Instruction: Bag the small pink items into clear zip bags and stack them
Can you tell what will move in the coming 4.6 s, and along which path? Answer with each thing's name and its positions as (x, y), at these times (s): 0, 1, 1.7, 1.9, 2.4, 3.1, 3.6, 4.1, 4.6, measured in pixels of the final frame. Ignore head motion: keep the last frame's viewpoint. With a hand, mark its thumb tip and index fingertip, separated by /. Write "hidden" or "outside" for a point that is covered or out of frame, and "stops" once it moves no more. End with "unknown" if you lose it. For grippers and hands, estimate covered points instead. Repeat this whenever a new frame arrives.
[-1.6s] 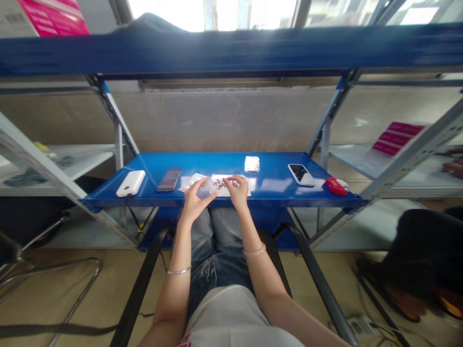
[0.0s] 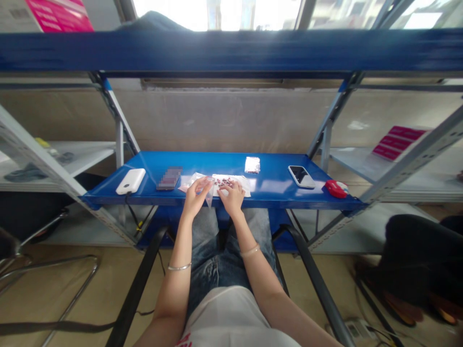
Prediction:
left hand: (211, 183)/(209, 178) (222, 190)/(221, 182) (215, 187)/(214, 180) (214, 186)/(213, 179) (216, 188)/(214, 180) (221, 192)/(220, 183) (219, 189)/(218, 182) (218, 188)/(216, 181) (221, 192)/(220, 182)
right hand: (220, 190)/(220, 189) (225, 177)/(221, 179) (221, 188)/(221, 186) (222, 188)/(223, 187) (222, 186)/(224, 188) (232, 179)/(231, 180) (233, 189)/(233, 185) (231, 190)/(231, 189) (235, 181)/(234, 182)

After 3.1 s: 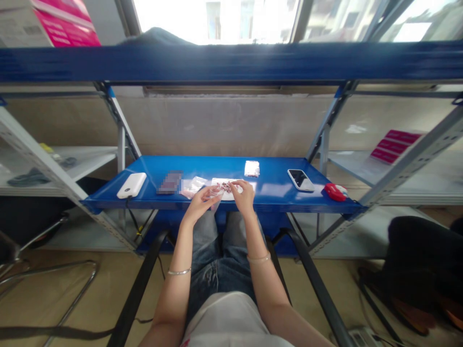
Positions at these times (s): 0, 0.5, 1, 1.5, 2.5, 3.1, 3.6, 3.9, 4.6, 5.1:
right hand: (231, 183)/(230, 184) (233, 193)/(232, 189) (230, 193)/(231, 193) (235, 185)/(234, 186) (237, 193)/(235, 188) (235, 193)/(235, 192) (226, 186)/(226, 187) (225, 185)/(221, 186) (231, 195)/(230, 191) (233, 194)/(232, 193)

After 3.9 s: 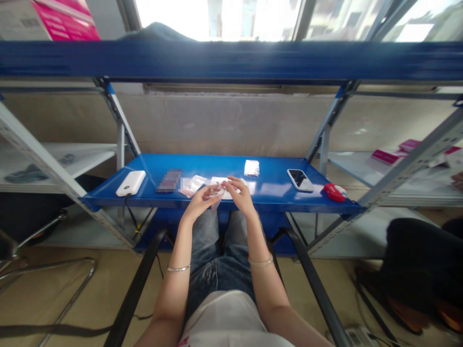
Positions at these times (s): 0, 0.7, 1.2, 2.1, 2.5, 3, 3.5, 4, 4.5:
left hand: (221, 196)/(220, 185) (221, 196)/(220, 186) (221, 196)/(220, 186) (218, 190)/(215, 185) (221, 190)/(214, 186) (217, 188)/(213, 190) (212, 189)/(210, 188) (208, 187)/(206, 187) (213, 189)/(213, 188)
right hand: (224, 184)/(221, 185) (230, 194)/(230, 190) (232, 193)/(232, 192) (220, 192)/(221, 181) (216, 195)/(215, 187) (225, 185)/(224, 186) (226, 185)/(226, 186) (222, 185)/(222, 187) (220, 186)/(221, 189)

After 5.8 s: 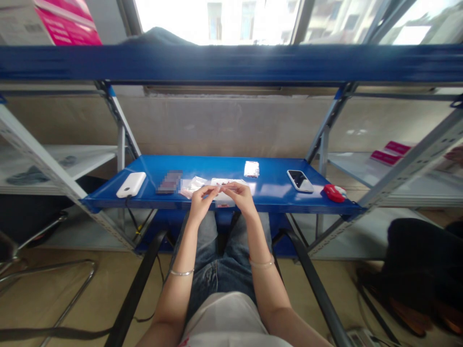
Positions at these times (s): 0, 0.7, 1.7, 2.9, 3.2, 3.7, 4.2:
clear zip bag: (224, 197) (222, 197) (250, 166) (251, 168) stops
clear zip bag: hidden hidden (196, 184) (195, 186) (196, 187) (201, 181) (216, 191)
left hand: (219, 189)/(221, 190) (217, 188)/(218, 190) (201, 190)/(203, 186) (195, 196)/(193, 196) (190, 196)/(188, 192) (195, 185)/(192, 181) (219, 191)/(221, 183)
right hand: (222, 189)/(221, 188) (227, 189)/(220, 193) (250, 173)/(252, 164) (247, 174)/(254, 165) (248, 170)/(254, 163) (215, 178)/(215, 186) (219, 187)/(217, 189)

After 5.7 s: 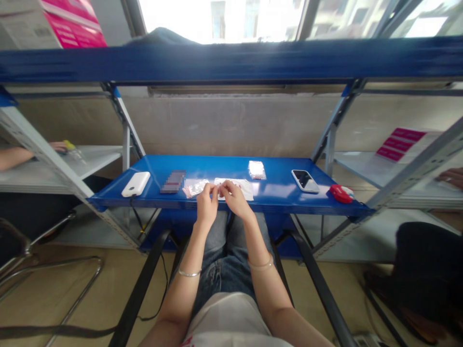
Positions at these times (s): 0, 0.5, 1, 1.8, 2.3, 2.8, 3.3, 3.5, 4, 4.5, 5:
clear zip bag: (218, 190) (218, 183) (215, 180) (221, 196) (216, 194) (219, 195) stops
left hand: (217, 187)/(218, 190) (214, 187)/(215, 186) (221, 189)/(223, 187) (228, 205)/(225, 186) (224, 197)/(218, 184) stops
right hand: (221, 187)/(222, 193) (218, 187)/(220, 187) (222, 188)/(219, 186) (226, 200)/(221, 190) (239, 187)/(238, 182) (240, 190)/(240, 191) (231, 184)/(231, 184) (224, 185)/(224, 185) (235, 192)/(234, 188) (236, 189)/(236, 190) (228, 184)/(227, 183)

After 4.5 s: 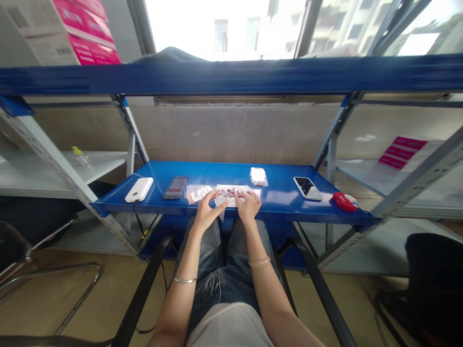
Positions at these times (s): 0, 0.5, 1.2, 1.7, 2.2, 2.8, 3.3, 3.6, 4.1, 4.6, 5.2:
right hand: (238, 196)/(238, 196) (230, 191)/(229, 190) (240, 198)/(240, 196) (240, 198)/(241, 199) (230, 191)/(230, 192) (236, 199)/(235, 196) (235, 199)/(235, 197) (236, 197)/(235, 196) (228, 192)/(226, 191) (236, 200)/(234, 197) (230, 200)/(230, 200)

